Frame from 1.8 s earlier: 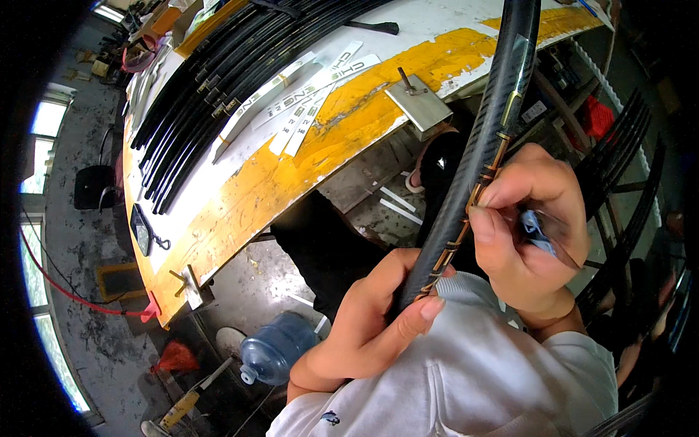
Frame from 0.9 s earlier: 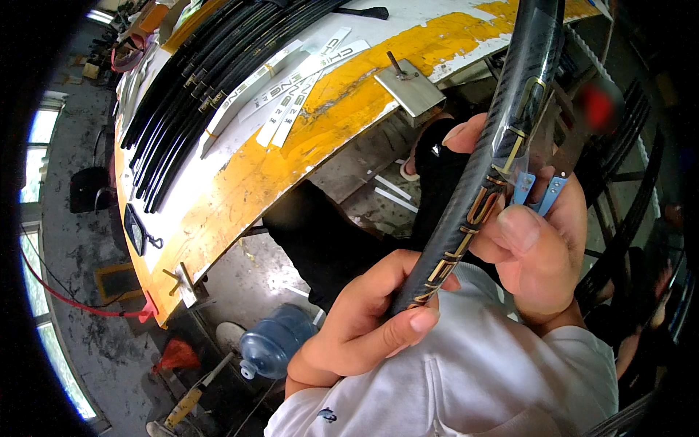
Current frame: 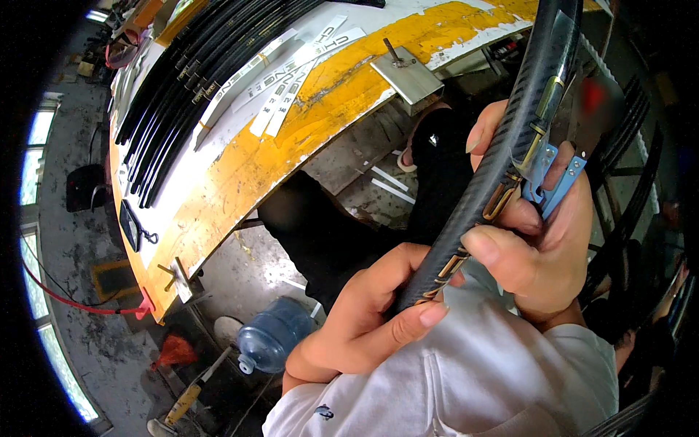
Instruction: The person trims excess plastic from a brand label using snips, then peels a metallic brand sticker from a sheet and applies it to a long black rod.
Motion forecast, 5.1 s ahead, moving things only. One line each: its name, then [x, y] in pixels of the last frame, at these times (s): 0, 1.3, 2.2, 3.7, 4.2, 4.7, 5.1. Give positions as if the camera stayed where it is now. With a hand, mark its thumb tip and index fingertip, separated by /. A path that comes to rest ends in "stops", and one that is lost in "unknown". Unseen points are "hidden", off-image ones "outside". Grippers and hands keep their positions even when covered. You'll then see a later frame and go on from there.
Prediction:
long black carbon rod with gold lettering: [500, 175] [513, 205] [523, 215] [514, 214] [492, 184] [485, 167] [482, 174]
blue-handled snips: [559, 169] [575, 198] [580, 208] [574, 215] [560, 138] [532, 165] [527, 171]
clear plastic label film: [543, 126] [543, 167] [550, 194] [545, 184] [531, 121] [528, 117] [528, 129]
left hand: [442, 311]/[452, 274] [433, 288]/[486, 258] [457, 288]/[482, 243] [501, 293]/[488, 254] [447, 297]/[446, 278] [418, 304]/[439, 281] [410, 309]/[432, 293]
right hand: [478, 252]/[469, 139] [561, 228]/[485, 181] [558, 234]/[507, 159] [559, 187]/[483, 171] [555, 97]/[472, 89] [487, 192]/[453, 117] [481, 218]/[450, 141]

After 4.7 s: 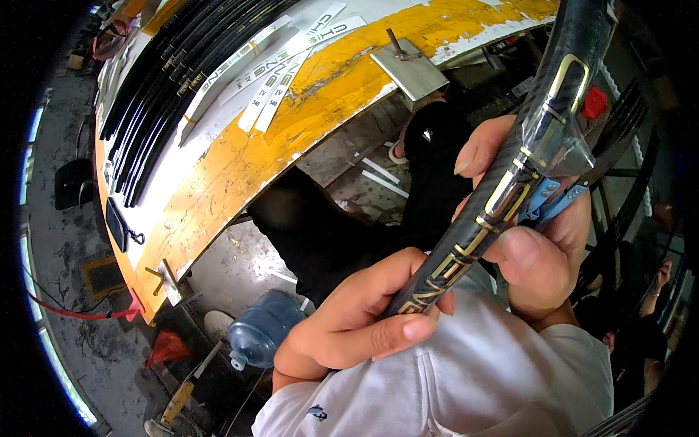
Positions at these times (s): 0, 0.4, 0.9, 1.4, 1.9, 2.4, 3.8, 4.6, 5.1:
long black carbon rod with gold lettering: [506, 186] [502, 194] [507, 201] [498, 202] [504, 209] [497, 208] [492, 212] stops
blue-handled snips: [560, 193] [557, 201] [557, 207] [555, 208] [561, 216] [556, 216] [554, 222] stops
clear plastic label film: [557, 137] [556, 150] [555, 153] [549, 152] [555, 172] [550, 172] [537, 179] [537, 181] [531, 188]
left hand: [426, 327]/[444, 298] [417, 331]/[437, 309] [427, 331]/[434, 307] [431, 330]/[433, 306] [428, 336]/[433, 312] [430, 334]/[434, 310] [436, 325]/[425, 281] [439, 323]/[425, 277] [433, 332]/[428, 293]
right hand: [517, 225]/[473, 126] [508, 253]/[470, 154] [511, 261]/[468, 173] [505, 252]/[465, 181] [522, 266]/[465, 192] [505, 259]/[462, 189] [492, 268]/[463, 190] [490, 265]/[462, 187] [493, 281]/[467, 199]

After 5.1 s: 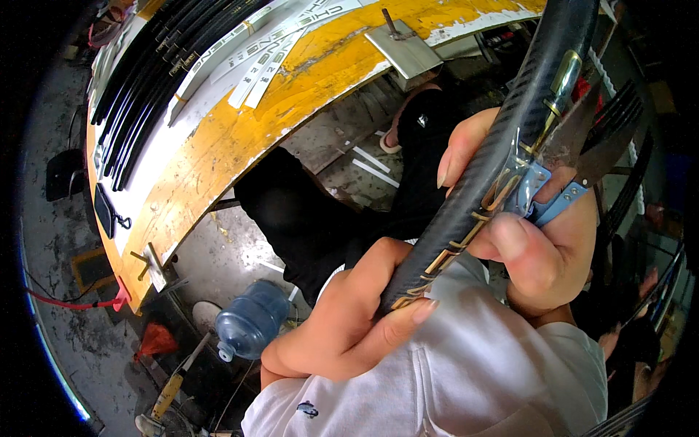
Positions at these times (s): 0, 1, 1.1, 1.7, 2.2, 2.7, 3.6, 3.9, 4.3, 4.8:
long black carbon rod with gold lettering: [485, 180] [491, 180] [491, 181] [488, 179] [491, 178] [475, 163] [449, 159] [453, 149] [473, 151] [463, 149]
blue-handled snips: [557, 182] [561, 174] [560, 175] [561, 170] [561, 170] [565, 164] [503, 182] [528, 179] [535, 171] [519, 163]
clear plastic label film: [530, 153] [536, 153] [536, 154] [530, 147] [534, 146] [505, 125] [491, 109] [482, 94] [484, 98] [473, 92]
left hand: [428, 311]/[422, 270] [432, 308]/[432, 277] [432, 308]/[432, 278] [429, 310]/[430, 285] [428, 311]/[430, 286] [419, 308]/[420, 283] [426, 280]/[404, 244] [415, 290]/[412, 265] [412, 298]/[417, 281] [403, 298]/[409, 287]
right hand: [498, 240]/[464, 159] [482, 262]/[463, 166] [480, 263]/[463, 165] [474, 254]/[456, 153] [476, 246]/[459, 144] [518, 163]/[488, 153] [430, 212]/[413, 118] [458, 175]/[434, 138] [480, 171]/[474, 114] [489, 147]/[459, 139]

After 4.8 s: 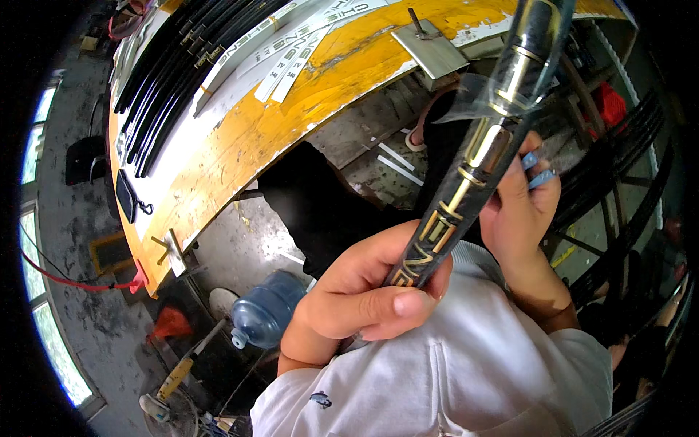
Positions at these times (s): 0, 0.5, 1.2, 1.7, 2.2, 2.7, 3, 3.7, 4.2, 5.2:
long black carbon rod with gold lettering: [486, 153] [508, 174] [513, 180] [512, 180] [509, 184] [520, 186] [546, 199] [525, 233] [532, 238] [536, 245]
blue-handled snips: [541, 169] [565, 181] [587, 196] [588, 189] [591, 193] [589, 193] [638, 154] [624, 177] [627, 202] [628, 209]
clear plastic label film: [497, 96] [523, 127] [537, 161] [537, 154] [543, 171] [548, 167] [578, 169] [552, 215] [555, 234] [557, 241]
left hand: [418, 297]/[425, 287] [440, 309]/[436, 295] [448, 307]/[445, 283] [445, 310]/[444, 288] [444, 315]/[440, 283] [461, 314]/[445, 283] [455, 314]/[486, 281] [512, 332]/[502, 277] [500, 294]/[504, 269] [506, 304]/[505, 270]
right hand: [512, 152]/[483, 142] [528, 169]/[515, 160] [536, 225]/[489, 137] [549, 211]/[487, 133] [550, 177]/[529, 168] [580, 204]/[529, 104] [641, 151]/[535, 71] [640, 209]/[537, 125] [642, 230]/[549, 151] [636, 250]/[560, 177]

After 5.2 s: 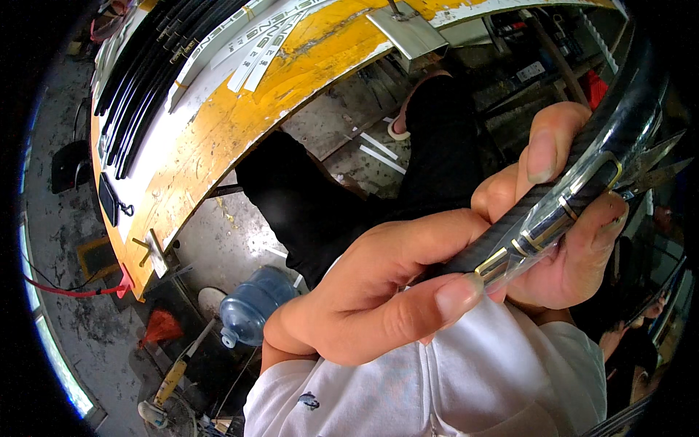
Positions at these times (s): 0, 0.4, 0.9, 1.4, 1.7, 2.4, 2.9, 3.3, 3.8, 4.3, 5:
long black carbon rod with gold lettering: [528, 226] [530, 231] [527, 232] [513, 230] [532, 196] [487, 160] [453, 150] [453, 140] [448, 142] [459, 141] [420, 145]
blue-handled snips: [630, 184] [632, 189] [629, 189] [618, 182] [643, 119] [565, 160] [503, 194] [476, 194] [556, 164] [605, 112] [527, 83]
clear plastic label film: [552, 222] [553, 226] [550, 227] [540, 219] [575, 158] [525, 112] [490, 109] [488, 84] [473, 86] [506, 38] hidden
left hand: [496, 296]/[493, 257] [505, 297]/[500, 254] [492, 297]/[496, 264] [487, 335]/[462, 304] [460, 334]/[465, 281] [445, 293]/[434, 261] [421, 261]/[408, 225] [419, 262]/[411, 235] [409, 264]/[398, 241] [401, 273]/[397, 254] [379, 286]/[381, 264]
right hand: [641, 230]/[551, 149] [643, 234]/[557, 152] [639, 231]/[551, 154] [629, 209]/[542, 155] [641, 131]/[556, 74] [515, 155]/[496, 117] [402, 208]/[414, 131] [411, 195]/[416, 130] [434, 171]/[469, 46] [496, 56]/[510, 22] [484, 67]/[487, 48]

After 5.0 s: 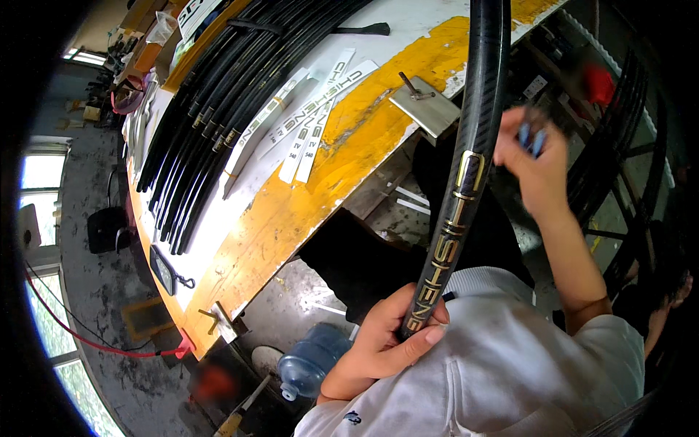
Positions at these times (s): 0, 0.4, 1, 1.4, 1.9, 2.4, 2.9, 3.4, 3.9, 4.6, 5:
long black carbon rod with gold lettering: [457, 219] [455, 216] [451, 201] [403, 172] [427, 127] [431, 140] [425, 174] [373, 269] [269, 218] [274, 200] [252, 231]
blue-handled snips: [533, 134] [499, 181] [524, 141] [473, 22] [460, 8] [460, 8] [460, 8] [460, 8] [460, 8] hidden hidden
left hand: [439, 333]/[438, 316] [437, 335]/[436, 319] [437, 315]/[436, 300] [427, 276]/[422, 271] [444, 257]/[427, 245] [443, 268]/[424, 259] [431, 289]/[415, 263] [354, 316]/[325, 300] [248, 264]/[240, 260] [226, 364]/[223, 355] [232, 356]/[234, 352]
right hand: [497, 137]/[496, 116] [463, 188]/[452, 152] [505, 140]/[509, 127] [474, 22]/[479, 13] [409, 34]/[401, 67] [403, 189]/[412, 167] [383, 262]/[392, 240] [474, 33]/[449, 46] [433, 63]/[431, 94] [386, 87]/[381, 106] [277, 187]/[293, 202]

